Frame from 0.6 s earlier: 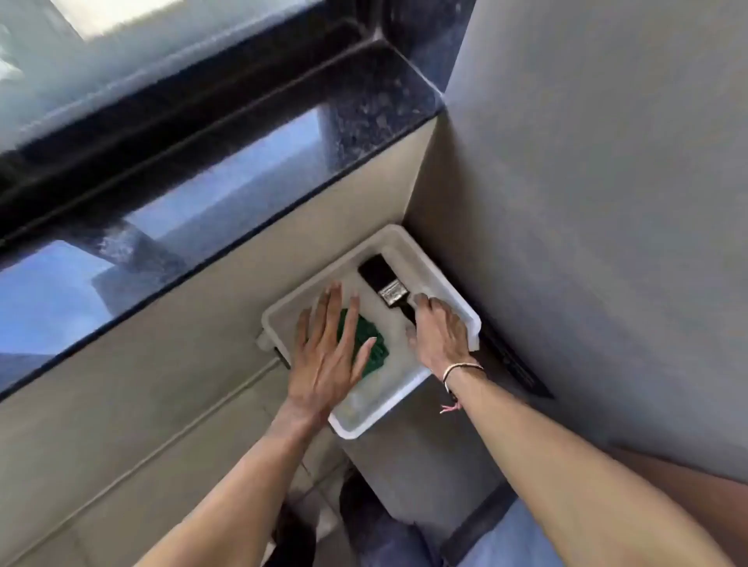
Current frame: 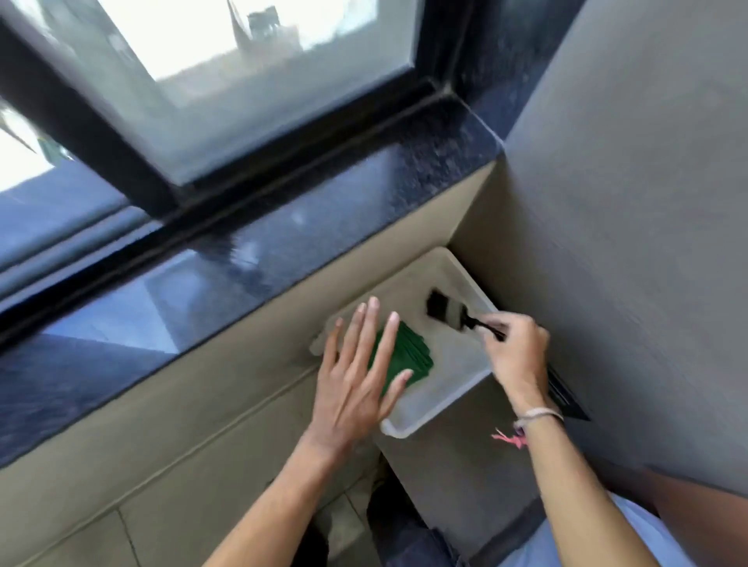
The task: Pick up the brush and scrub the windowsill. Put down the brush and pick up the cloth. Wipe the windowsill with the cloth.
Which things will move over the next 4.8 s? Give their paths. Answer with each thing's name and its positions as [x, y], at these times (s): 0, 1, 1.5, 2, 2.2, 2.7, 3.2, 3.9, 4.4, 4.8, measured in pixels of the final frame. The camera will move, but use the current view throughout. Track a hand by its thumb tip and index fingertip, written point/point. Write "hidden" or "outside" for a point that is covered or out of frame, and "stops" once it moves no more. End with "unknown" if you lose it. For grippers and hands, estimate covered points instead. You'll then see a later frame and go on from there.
black paintbrush: [457, 314] outside outside outside [394, 261] [440, 317] [438, 304] stops
green cloth: [404, 353] [404, 353] [404, 353] [404, 353] [404, 353] [404, 353] [404, 353] [406, 334] [99, 243] [94, 225]
left hand: [402, 363]/[384, 313] outside outside outside [80, 366]/[14, 288] [380, 358]/[356, 319] [393, 342]/[377, 308] [375, 341]/[386, 328] outside outside
right hand: [482, 329]/[484, 318] outside outside outside/[5, 169] [384, 350]/[380, 342] [450, 344]/[456, 332] [449, 324]/[454, 313] [404, 331]/[397, 316] outside outside/[18, 183]

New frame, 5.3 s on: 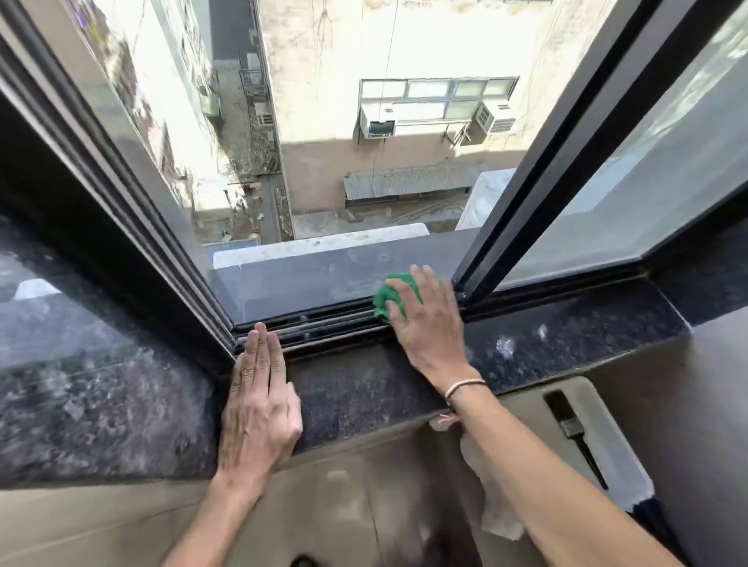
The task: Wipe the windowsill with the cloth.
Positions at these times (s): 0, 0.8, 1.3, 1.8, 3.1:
green cloth: [399, 298] [559, 347] [436, 349] [539, 339] [429, 383]
left hand: [284, 389]/[264, 336] [347, 375]/[318, 331] [331, 362]/[317, 327] [322, 370]/[318, 332] [323, 369]/[317, 338]
right hand: [391, 308]/[393, 287] [586, 352]/[580, 325] [428, 353]/[446, 321] [527, 353]/[536, 324] [441, 433]/[426, 371]

